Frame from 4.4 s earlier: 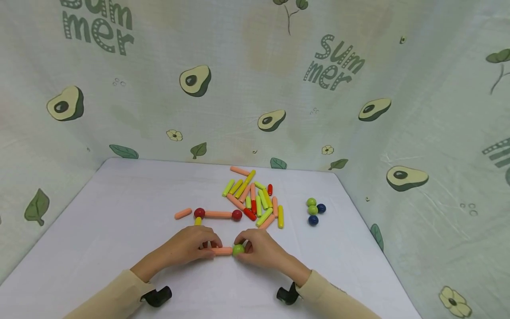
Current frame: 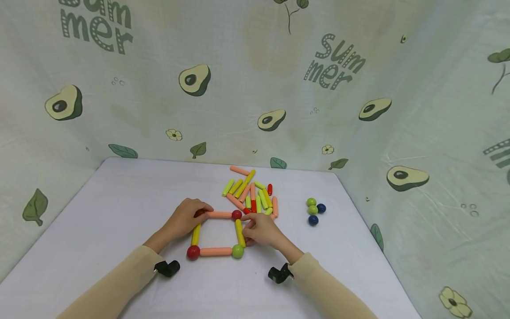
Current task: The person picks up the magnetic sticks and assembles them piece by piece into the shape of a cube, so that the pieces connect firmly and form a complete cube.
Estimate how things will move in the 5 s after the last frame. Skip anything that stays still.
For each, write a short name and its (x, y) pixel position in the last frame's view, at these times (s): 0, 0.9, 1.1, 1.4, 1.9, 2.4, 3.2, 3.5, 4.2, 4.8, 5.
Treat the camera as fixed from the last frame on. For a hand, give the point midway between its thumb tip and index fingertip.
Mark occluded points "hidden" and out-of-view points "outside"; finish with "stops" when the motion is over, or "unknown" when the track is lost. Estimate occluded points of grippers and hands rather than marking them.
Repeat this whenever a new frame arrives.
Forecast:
right hand: (241, 229) (237, 229) (236, 229) (237, 230) (250, 221) (276, 208) (279, 206) (279, 207) (276, 204) (273, 189) (271, 188)

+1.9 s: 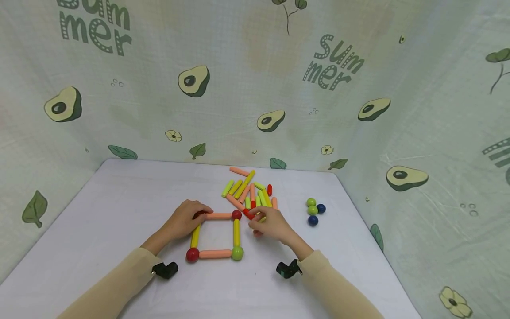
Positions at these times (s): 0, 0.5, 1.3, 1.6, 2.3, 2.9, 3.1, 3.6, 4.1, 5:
short red magnetic stick: (269, 190) (269, 190) (269, 190) (269, 190) (269, 190) (270, 188) (270, 187) (271, 188) (240, 207) (213, 222)
right hand: (249, 222) (275, 209) (279, 206) (279, 207) (276, 204) (272, 190) (271, 189) (273, 189) (242, 210) (213, 225)

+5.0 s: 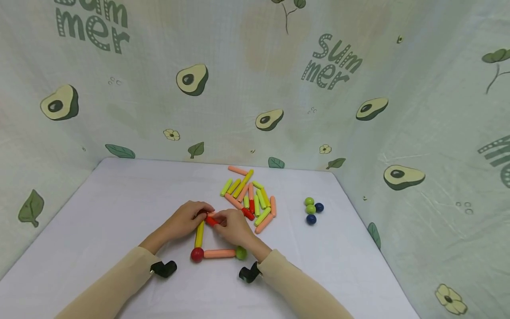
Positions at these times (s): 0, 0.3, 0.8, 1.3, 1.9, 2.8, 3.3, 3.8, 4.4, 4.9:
pink magnetic stick: (273, 206) (273, 206) (273, 206) (273, 206) (273, 206) (277, 205) (279, 202) (264, 209) (229, 231) (227, 232)
left hand: (209, 216) (208, 220) (211, 225) (210, 226) (214, 229) stops
right hand: (212, 224) (211, 225) (213, 226) (252, 207) (278, 205) (279, 208) (281, 203) (264, 213) (231, 236) (226, 236)

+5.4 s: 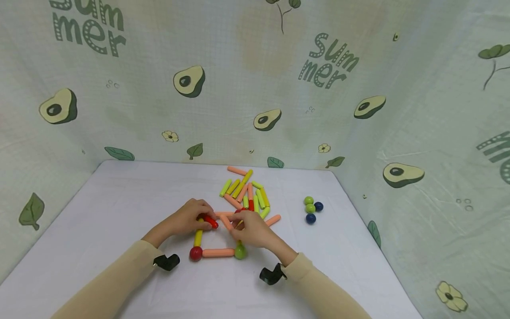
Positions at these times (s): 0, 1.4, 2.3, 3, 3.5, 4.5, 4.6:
yellow magnetic stick: (240, 243) (240, 243) hidden hidden hidden (238, 233) (237, 232)
pink magnetic stick: (227, 223) (239, 231) (224, 232) stops
left hand: (213, 227) (212, 228) (213, 228) (212, 227) (205, 223) stops
right hand: (228, 229) (238, 236) (225, 238) (223, 240) (223, 240) (265, 230) (265, 230)

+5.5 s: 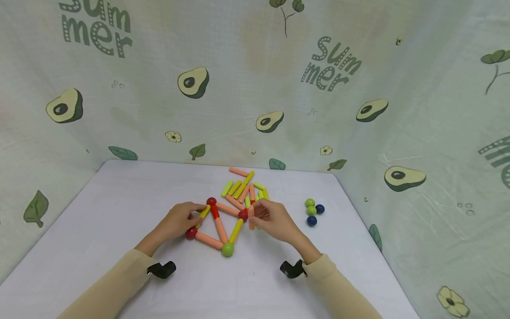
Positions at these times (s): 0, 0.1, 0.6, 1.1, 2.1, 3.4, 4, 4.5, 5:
green magnetic ball: (228, 250) (227, 250) (225, 250) (223, 248) (220, 249) (213, 251) (209, 248) (206, 245) (204, 245)
yellow magnetic stick: (236, 231) (236, 231) (233, 235) (232, 237) hidden (227, 239) (226, 234) stops
pink magnetic stick: (251, 218) (248, 218) (237, 220) (230, 225) (225, 231) (219, 232) (217, 229) (214, 227) (212, 226)
dark blue magnetic ball: (312, 221) (312, 221) (312, 221) (312, 221) (312, 221) (312, 221) (312, 221) (311, 220) (296, 217)
left hand: (203, 217) (204, 217) (202, 217) (203, 214) (202, 214) (218, 232) (218, 231) (214, 228) (213, 228)
right hand: (250, 218) (248, 218) (237, 221) (230, 225) (225, 232) (225, 228) (263, 219) (313, 221) (297, 220)

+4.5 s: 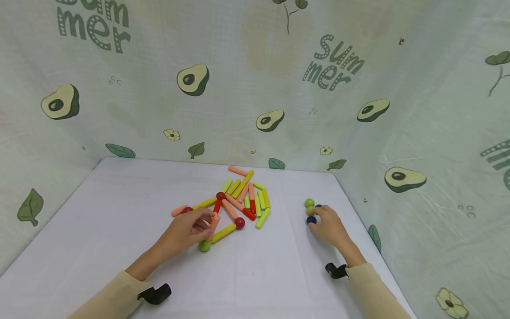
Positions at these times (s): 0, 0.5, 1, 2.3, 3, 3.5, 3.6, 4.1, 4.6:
pink magnetic stick: (213, 227) (211, 226) (212, 226) (211, 228) (208, 229) (200, 227) stops
dark blue magnetic ball: (311, 221) (296, 218) (252, 211) (220, 211) (212, 210) (201, 208) stops
left hand: (213, 228) (212, 228) (213, 228) (211, 221) (212, 215) (200, 213) stops
right hand: (313, 222) (297, 220) (251, 213) (219, 214) (241, 208) (263, 216) (264, 218) (264, 226) (260, 219)

